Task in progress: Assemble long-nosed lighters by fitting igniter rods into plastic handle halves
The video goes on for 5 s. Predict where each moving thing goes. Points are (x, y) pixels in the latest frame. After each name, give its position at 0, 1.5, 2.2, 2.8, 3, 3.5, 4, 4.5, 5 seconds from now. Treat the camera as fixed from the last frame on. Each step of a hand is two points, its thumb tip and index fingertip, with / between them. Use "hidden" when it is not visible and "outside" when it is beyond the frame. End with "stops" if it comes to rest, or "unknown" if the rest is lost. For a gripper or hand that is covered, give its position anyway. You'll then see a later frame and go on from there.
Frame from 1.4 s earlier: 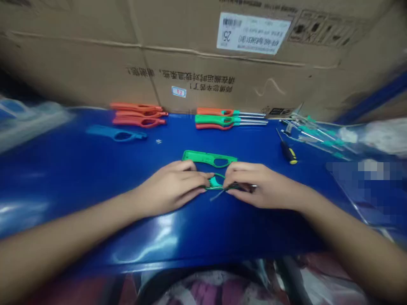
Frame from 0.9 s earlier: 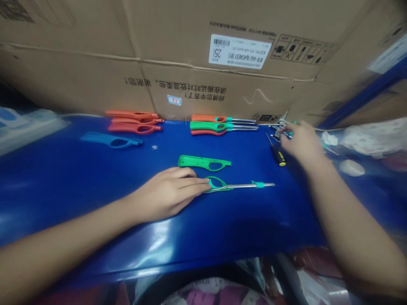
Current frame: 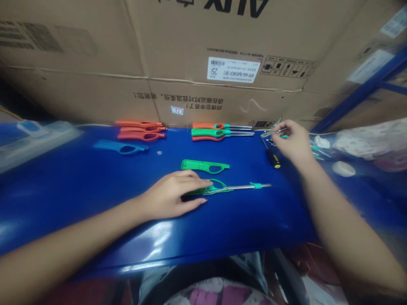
clear fuel cartridge: (272, 133) (192, 186) (193, 188) stops
left hand: (202, 199)/(215, 184) (198, 189)/(201, 184) (198, 192)/(203, 185) stops
right hand: (274, 135)/(275, 132) (212, 185)/(212, 188) stops

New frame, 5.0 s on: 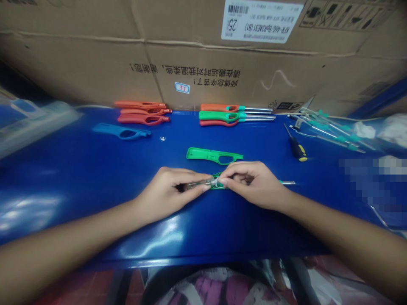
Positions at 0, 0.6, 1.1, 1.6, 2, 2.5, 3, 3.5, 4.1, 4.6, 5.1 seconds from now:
left hand: (207, 188)/(214, 179) (207, 188)/(213, 178) (206, 187)/(213, 177) (207, 188)/(215, 179) (208, 190)/(217, 179) (209, 188)/(216, 178) (208, 187)/(216, 178) (202, 188)/(210, 182) (199, 186)/(204, 184) (196, 184)/(203, 183) (196, 185)/(204, 183)
right hand: (220, 181)/(220, 185) (222, 182)/(218, 185) (221, 180)/(220, 183) (221, 181)/(219, 184) (220, 179)/(221, 187) (221, 178)/(219, 184) (222, 178)/(220, 182) (228, 178)/(220, 175) (223, 190)/(211, 177) (224, 195)/(207, 182) (226, 198)/(207, 184)

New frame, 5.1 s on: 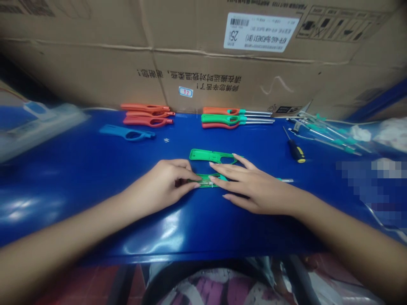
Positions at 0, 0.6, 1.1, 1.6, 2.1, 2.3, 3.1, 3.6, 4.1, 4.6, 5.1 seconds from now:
green handle cover half: (216, 157) (216, 157) (216, 157) (216, 157) (216, 157) (216, 157) (216, 157) (216, 157) (216, 157) (216, 157) (225, 163)
left hand: (199, 184)/(207, 183) (199, 184)/(206, 183) (199, 183)/(207, 182) (198, 184)/(205, 181) (199, 182)/(206, 180) (200, 182)/(206, 181) (202, 183)/(209, 180) (202, 182)/(208, 179) (201, 181)/(207, 178) (199, 181)/(206, 175) (198, 172)/(208, 155)
right hand: (228, 196)/(209, 183) (229, 196)/(211, 183) (229, 195)/(212, 181) (233, 176)/(223, 170) (229, 180)/(224, 175) (231, 179)/(224, 176) (227, 181)/(226, 177) (239, 173)/(238, 177) (240, 178)/(239, 180) (241, 163)/(233, 161) (240, 156)/(242, 155)

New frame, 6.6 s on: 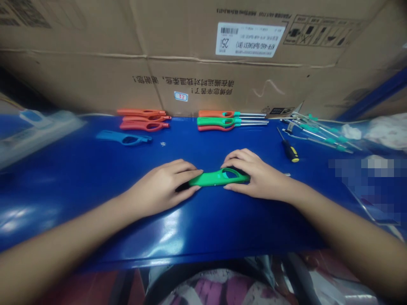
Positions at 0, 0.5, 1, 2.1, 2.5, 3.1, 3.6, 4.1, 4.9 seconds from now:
green lighter body with metal rod: (217, 181) (217, 181) (214, 177) (214, 182) (213, 177) (209, 175) (208, 182) (200, 165) (204, 174)
green handle cover half: (217, 177) (217, 178) (214, 173) (214, 180) (213, 175) (209, 173) (208, 180) (200, 163) (204, 172)
left hand: (197, 187)/(205, 174) (198, 189)/(205, 176) (197, 185)/(203, 172) (202, 191)/(206, 184) (201, 168)/(208, 171) (197, 184)/(203, 173) (200, 191)/(209, 180) (194, 175)/(197, 165) (196, 183)/(203, 176)
right hand: (226, 188)/(221, 172) (225, 186)/(219, 170) (228, 179)/(225, 175) (224, 184)/(225, 181) (222, 183)/(214, 169) (225, 180)/(219, 165) (227, 182)/(222, 176) (242, 159)/(240, 144) (229, 177)/(221, 158)

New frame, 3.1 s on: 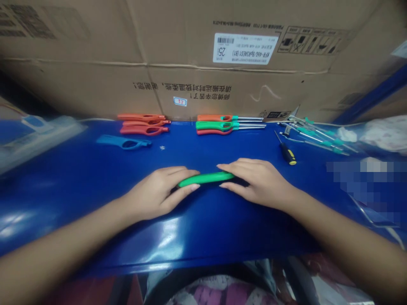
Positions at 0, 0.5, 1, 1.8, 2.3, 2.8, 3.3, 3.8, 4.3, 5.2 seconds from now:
green lighter body with metal rod: (207, 179) (206, 185) (198, 168) (203, 177) (201, 178) (201, 183) (200, 183) (201, 180) (204, 179) (204, 179)
green handle cover half: (207, 176) (206, 184) (198, 166) (203, 176) (201, 177) (201, 181) (200, 182) (201, 178) stops
left hand: (196, 188)/(202, 176) (199, 195)/(207, 183) (192, 178)/(196, 168) (195, 187)/(202, 179) (197, 180)/(188, 198) (200, 189)/(187, 203) (202, 183)/(199, 198) (201, 181)/(190, 199) (198, 186)/(205, 175) (203, 188)/(201, 177)
right hand: (223, 183)/(218, 168) (225, 185)/(221, 179) (240, 163)/(238, 148) (227, 180)/(219, 162) (231, 177)/(227, 174) (230, 180)/(229, 180) (230, 183)/(229, 183) (228, 180)/(227, 176) stops

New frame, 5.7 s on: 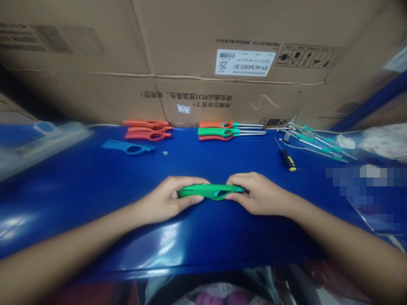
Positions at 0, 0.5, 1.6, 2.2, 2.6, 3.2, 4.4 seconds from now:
green lighter body with metal rod: (209, 191) (212, 182) (221, 183) stops
green handle cover half: (209, 191) (212, 182) (221, 184) stops
black and yellow screwdriver: (286, 157) (286, 157) (309, 138) (250, 150) (248, 160) (249, 162) (230, 165)
left hand: (205, 198)/(212, 187) (198, 189)/(204, 175) (199, 192)/(206, 180) (163, 155)/(164, 156) (163, 156)/(164, 155) (165, 157)/(166, 157) (192, 168)/(188, 168)
right hand: (225, 196)/(228, 196) (232, 182)/(232, 181) (294, 142)/(305, 147) (264, 137)/(262, 144) (259, 143)/(253, 147) (258, 144)/(253, 149) (236, 158)/(242, 158)

